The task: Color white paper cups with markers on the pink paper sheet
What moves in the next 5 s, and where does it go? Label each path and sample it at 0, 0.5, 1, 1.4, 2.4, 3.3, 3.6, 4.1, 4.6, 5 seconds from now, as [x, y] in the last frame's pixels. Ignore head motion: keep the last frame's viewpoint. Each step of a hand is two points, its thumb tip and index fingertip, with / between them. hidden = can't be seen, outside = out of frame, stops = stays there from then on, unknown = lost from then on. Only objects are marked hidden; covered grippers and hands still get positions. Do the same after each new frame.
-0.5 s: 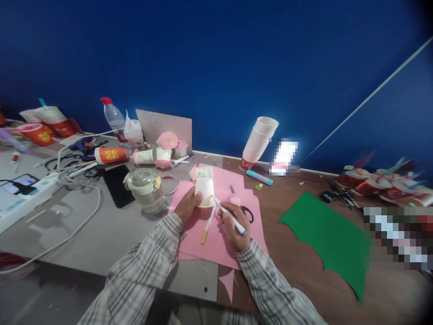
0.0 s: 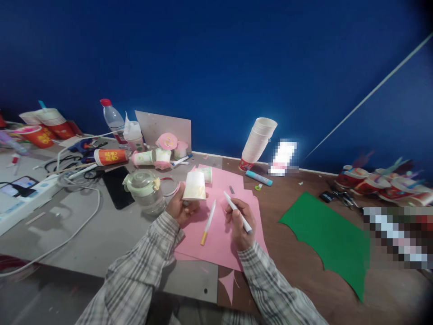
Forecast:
white paper cup: [195, 186] [195, 187] [201, 190] stops
white marker with gray cap: [238, 213] [238, 213] [234, 216] [231, 219] stops
left hand: [183, 182]/[204, 193] [182, 182]/[203, 195] [195, 189]/[200, 194] [197, 190]/[201, 195] [199, 190]/[203, 195] [201, 192]/[205, 195] [202, 193]/[205, 195] [201, 193]/[203, 196] [198, 191]/[201, 193] [201, 196]/[203, 192]
right hand: [237, 210]/[232, 201] [235, 211]/[231, 202] [229, 215]/[226, 205] [224, 216]/[220, 207] [224, 217]/[220, 211] [224, 214]/[221, 206] stops

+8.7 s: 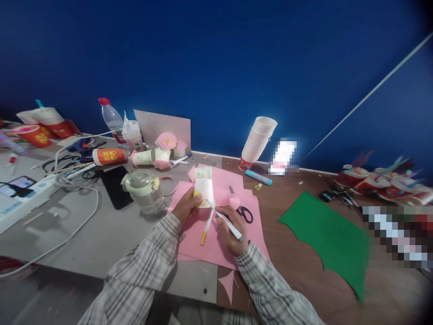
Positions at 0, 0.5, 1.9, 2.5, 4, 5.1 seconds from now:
white marker with gray cap: [228, 223] [228, 223] [228, 222] [227, 223] [227, 223] [238, 211]
right hand: [219, 218]/[216, 210] [220, 217]/[216, 210] [220, 218]/[216, 210] [219, 218]/[215, 211] [219, 218]/[215, 210] [230, 209]/[231, 196]

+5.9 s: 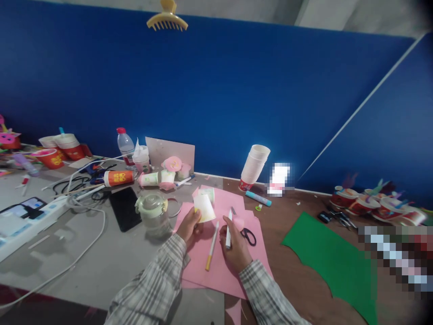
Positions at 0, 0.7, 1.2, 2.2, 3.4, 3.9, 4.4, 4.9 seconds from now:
white paper cup: [204, 209] [204, 206] [202, 206] [196, 204] [198, 203] [209, 210] [204, 210] [207, 213]
white marker with gray cap: [229, 228] [227, 227] [235, 226] [214, 232] [210, 235] [214, 239] [234, 213] [239, 213]
yellow marker cap: [208, 263] [208, 263] [208, 263] [208, 263] [208, 263] [208, 263] [208, 263] [209, 253]
small pink paper cone: [238, 222] [238, 222] [238, 222] [238, 222] [238, 222] [238, 222] [254, 217] [254, 216]
left hand: [200, 210]/[204, 215] [198, 207]/[201, 213] [195, 208]/[198, 218] [184, 203]/[195, 209] [185, 203]/[201, 209] [199, 212]/[210, 216] [205, 218]/[202, 209] [205, 219]/[199, 199]
right hand: [223, 237]/[223, 218] [218, 248]/[221, 219] [220, 241]/[221, 227] [215, 245]/[208, 230] [209, 247]/[203, 235] [210, 250]/[206, 247] [226, 232]/[223, 218] [222, 235]/[215, 234]

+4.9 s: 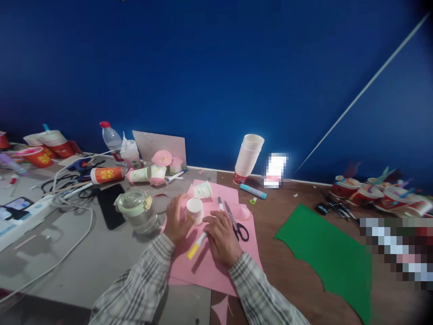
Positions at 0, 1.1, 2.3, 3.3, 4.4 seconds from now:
white marker with yellow tip: [200, 241] [193, 233] [235, 224] [228, 230] [224, 230]
yellow marker cap: [193, 252] [180, 206] [206, 225] [199, 222] [203, 226]
left hand: [193, 216]/[186, 196] [178, 204]/[184, 206] [208, 231]/[212, 226] [196, 216]/[197, 218] [200, 224]/[204, 234]
right hand: [210, 232]/[202, 231] [198, 244]/[199, 262] [232, 216]/[224, 221] [223, 224]/[216, 226] [217, 227]/[212, 227]

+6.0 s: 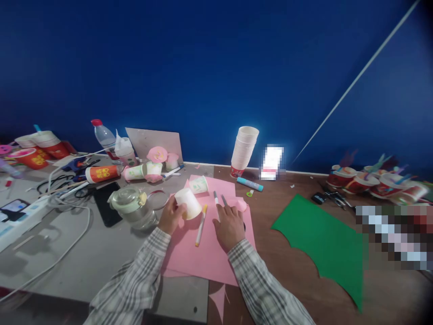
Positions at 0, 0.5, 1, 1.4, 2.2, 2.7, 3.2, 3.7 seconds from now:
white paper cup: [188, 204] [186, 205] [177, 210] [183, 213] [176, 209] [176, 212] [179, 211] [185, 206]
white marker with gray cap: [217, 202] [209, 209] [199, 217] [201, 220] [199, 227] [201, 233] [205, 233] [216, 221]
left hand: [187, 204]/[186, 197] [181, 203]/[186, 199] [164, 204]/[185, 197] [170, 205]/[193, 204] [166, 200]/[188, 204] [167, 200]/[190, 208] [167, 201]/[192, 206] [186, 211]/[180, 193]

